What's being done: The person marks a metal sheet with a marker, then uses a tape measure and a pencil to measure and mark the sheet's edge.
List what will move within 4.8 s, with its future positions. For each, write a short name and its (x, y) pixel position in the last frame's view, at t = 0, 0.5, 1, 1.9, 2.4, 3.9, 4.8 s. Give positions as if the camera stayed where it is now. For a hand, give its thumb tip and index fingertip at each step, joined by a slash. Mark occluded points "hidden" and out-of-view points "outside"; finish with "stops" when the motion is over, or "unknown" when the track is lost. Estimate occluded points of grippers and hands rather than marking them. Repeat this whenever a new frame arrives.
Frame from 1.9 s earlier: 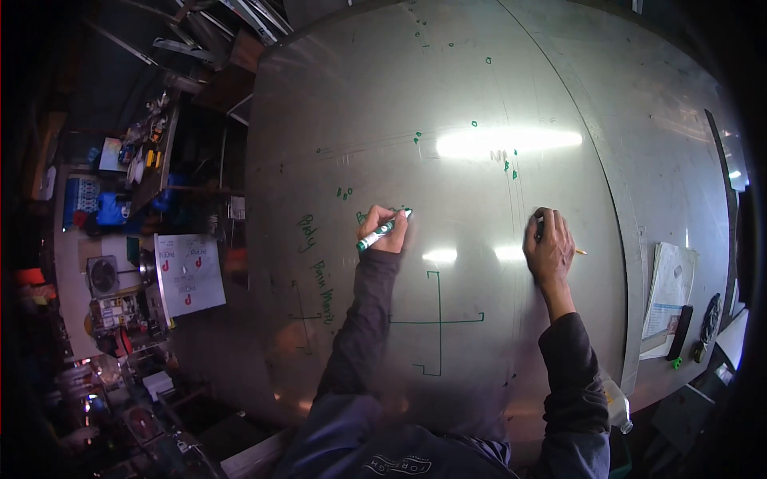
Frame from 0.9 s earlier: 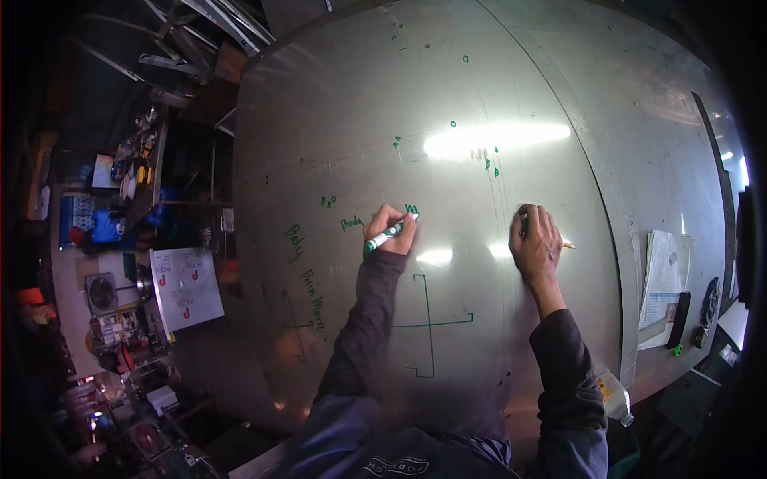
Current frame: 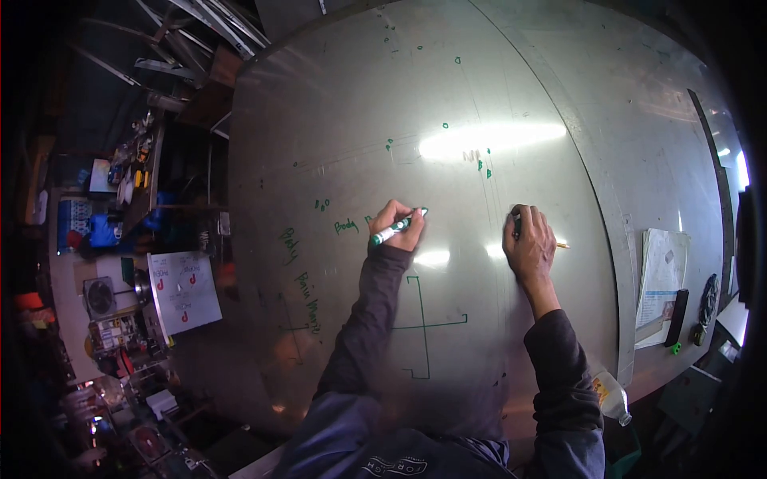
green and white marker: (397, 228) (399, 226) (411, 226) (379, 399) (379, 399) (353, 410) (421, 281)
green marker cap: (516, 226) (517, 225) (517, 225) hidden hidden hidden (535, 394)
yellow pencil: (560, 245) (561, 245) (560, 245) (555, 260) hidden hidden (542, 428)
left hand: (418, 210)/(405, 215) (421, 209)/(408, 213) (432, 209)/(418, 213) (383, 382)/(369, 376) (383, 384)/(369, 379) (378, 410)/(373, 403) (447, 292)/(444, 280)
right hand: (515, 218)/(518, 213) (515, 219)/(518, 214) (515, 219)/(519, 214) (510, 232)/(511, 223) (503, 382)/(508, 371) (540, 394)/(546, 391) (536, 386)/(544, 385)

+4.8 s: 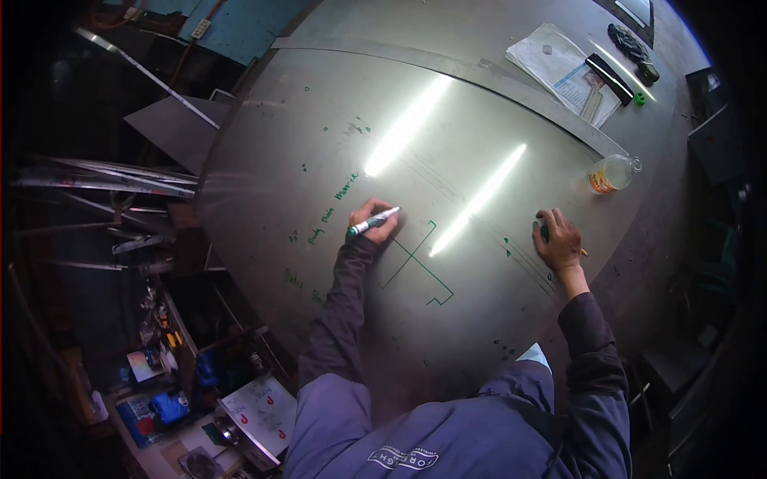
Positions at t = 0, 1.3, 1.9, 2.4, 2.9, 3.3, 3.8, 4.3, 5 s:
green and white marker: (373, 222) (395, 211) (378, 191) (427, 358) (479, 395) (507, 405) (521, 403) (557, 384) (528, 168)
green marker cap: (544, 231) (548, 232) (547, 230) (542, 228) (558, 277) (559, 364) (553, 383) (566, 300) (559, 179)
yellow pencil: (582, 251) (578, 248) (580, 252) (585, 259) hidden hidden hidden hidden (683, 312)
left hand: (396, 214)/(388, 209) (414, 201)/(406, 197) (403, 185)/(398, 185) (440, 346)/(438, 344) (485, 380)/(487, 382) (522, 394)/(521, 400) (545, 402)/(543, 406) (594, 389)/(586, 392) (553, 168)/(548, 178)
right hand: (539, 225)/(542, 216) (538, 222)/(541, 213) (537, 224)/(540, 215) (537, 228)/(543, 222) (560, 287)/(560, 273) (563, 380)/(558, 368) (560, 398)/(554, 387) (597, 389)/(589, 394) (678, 262)/(669, 262)

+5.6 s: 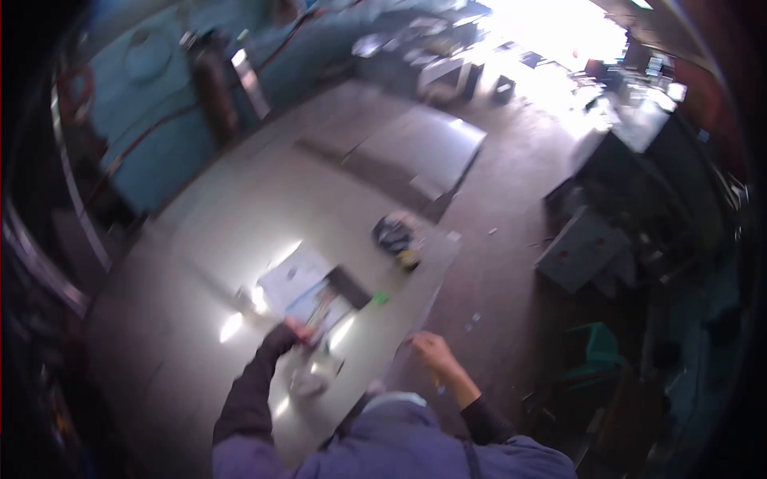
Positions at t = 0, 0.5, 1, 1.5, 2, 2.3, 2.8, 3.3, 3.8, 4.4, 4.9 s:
green and white marker: (316, 341) (351, 322) stops
green marker cap: (317, 361) (359, 340) stops
yellow pencil: (437, 383) (332, 373) (353, 442) (329, 439) (308, 435) (298, 433) outside outside (311, 470) (321, 432) (325, 430)
black and yellow tape measure: (407, 259) (407, 259) (407, 259) (406, 260) (386, 271) (361, 303) (314, 467) outside (333, 434) (341, 405) (341, 407)
left hand: (313, 328)/(307, 336) (332, 396)/(313, 371) (357, 452)/(360, 439) (356, 467)/(360, 460) (354, 460)/(358, 458) (316, 434)/(324, 432) outside outside (322, 459)/(313, 457) (338, 424)/(320, 424) (338, 427)/(322, 427)
right hand: (415, 340)/(408, 341) (336, 347)/(317, 351) (381, 300)/(378, 293) (402, 270)/(400, 246) (379, 277)/(381, 264) (370, 273)/(342, 297) (311, 469)/(297, 463) outside (310, 414)/(314, 444) (315, 380)/(322, 419) (316, 382)/(322, 419)

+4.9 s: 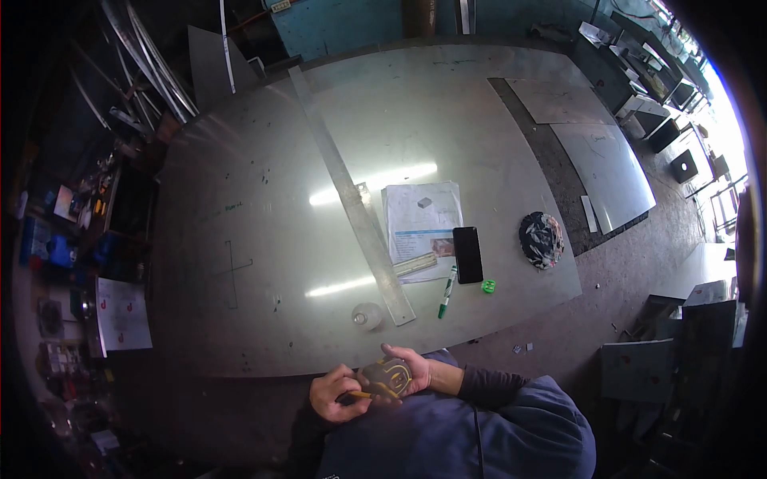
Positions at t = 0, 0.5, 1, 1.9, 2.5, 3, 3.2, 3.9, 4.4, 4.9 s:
yellow pencil: (357, 394) (362, 396) (357, 398) (358, 403) (356, 397) (331, 392) (336, 395) (348, 409) (341, 398) (373, 393)
black and yellow tape measure: (387, 378) (392, 381) (391, 383) (397, 384) (393, 382) (392, 374) (389, 377) (373, 391) (365, 390) (397, 388)
left hand: (371, 398)/(357, 390) (375, 401)/(363, 390) (374, 401)/(360, 396) (380, 400)/(363, 404) (372, 398)/(359, 396) (357, 387)/(347, 377) (363, 393)/(348, 386) (360, 417)/(348, 404) (352, 406)/(338, 395) (376, 401)/(366, 390)
right hand: (383, 340)/(362, 379) (388, 344)/(367, 382) (386, 349)/(366, 387) (394, 347)/(373, 384) (391, 345)/(366, 377) (398, 338)/(369, 367) (395, 341)/(367, 371) (373, 351)/(352, 390) (371, 347)/(346, 384) (412, 346)/(380, 377)

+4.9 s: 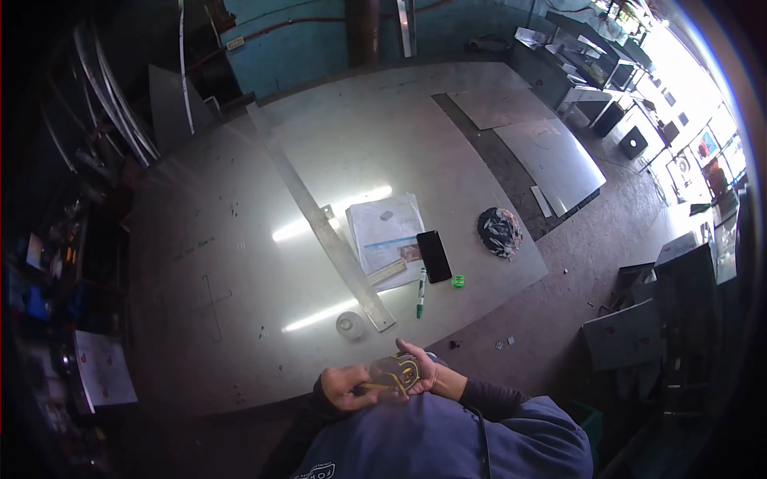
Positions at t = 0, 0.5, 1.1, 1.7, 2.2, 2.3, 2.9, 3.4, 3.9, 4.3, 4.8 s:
yellow pencil: (373, 387) (379, 403) (432, 436) (459, 374) (462, 325) (460, 322) (447, 298) (488, 299) (499, 305) (500, 307) (495, 301)
black and yellow tape measure: (395, 374) (411, 373) (456, 417) (484, 375) (488, 320) (488, 319) (485, 267) (492, 268) stops
left hand: (378, 394)/(366, 385) (394, 392)/(383, 387) (440, 432)/(430, 427) (465, 384)/(455, 375) (467, 335)/(456, 331) (464, 332)/(454, 328) (455, 299)/(444, 311) (491, 304)/(478, 308) (500, 311)/(489, 312) stops
right hand: (400, 336)/(376, 369) (399, 341)/(383, 375) (453, 419)/(442, 425) (494, 385)/(477, 387) (496, 329)/(476, 334) (495, 326)/(476, 331) (479, 279)/(481, 263) (476, 296)/(470, 296) (481, 299)/(465, 294) (482, 307)/(464, 307) (486, 300)/(471, 299)

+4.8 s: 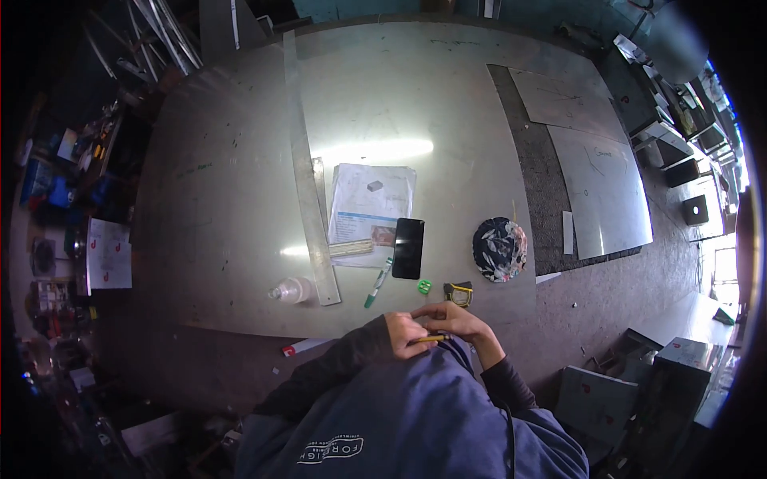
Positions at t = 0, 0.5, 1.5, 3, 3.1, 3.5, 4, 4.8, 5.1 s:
yellow pencil: (430, 339) (353, 347) (247, 439) (126, 367) (120, 351) hidden hidden (129, 131) (141, 114)
black and yellow tape measure: (459, 293) (453, 295) (265, 412) (103, 305) (106, 294) (124, 258) (130, 250) (127, 195) (130, 167)
left hand: (430, 350)/(416, 345) (360, 347)/(359, 348) (246, 437)/(245, 433) (127, 365)/(129, 367) (121, 349)/(122, 351) (117, 318)/(119, 318) (97, 238)/(97, 239) (129, 133)/(131, 136) (140, 118)/(143, 119)
right hand: (425, 331)/(414, 319) (446, 307)/(444, 276) (261, 417)/(264, 402) (103, 302)/(106, 302) (106, 288)/(108, 290) (128, 252)/(126, 256) (134, 246)/(134, 245) (129, 190)/(131, 195) (132, 166)/(133, 167)

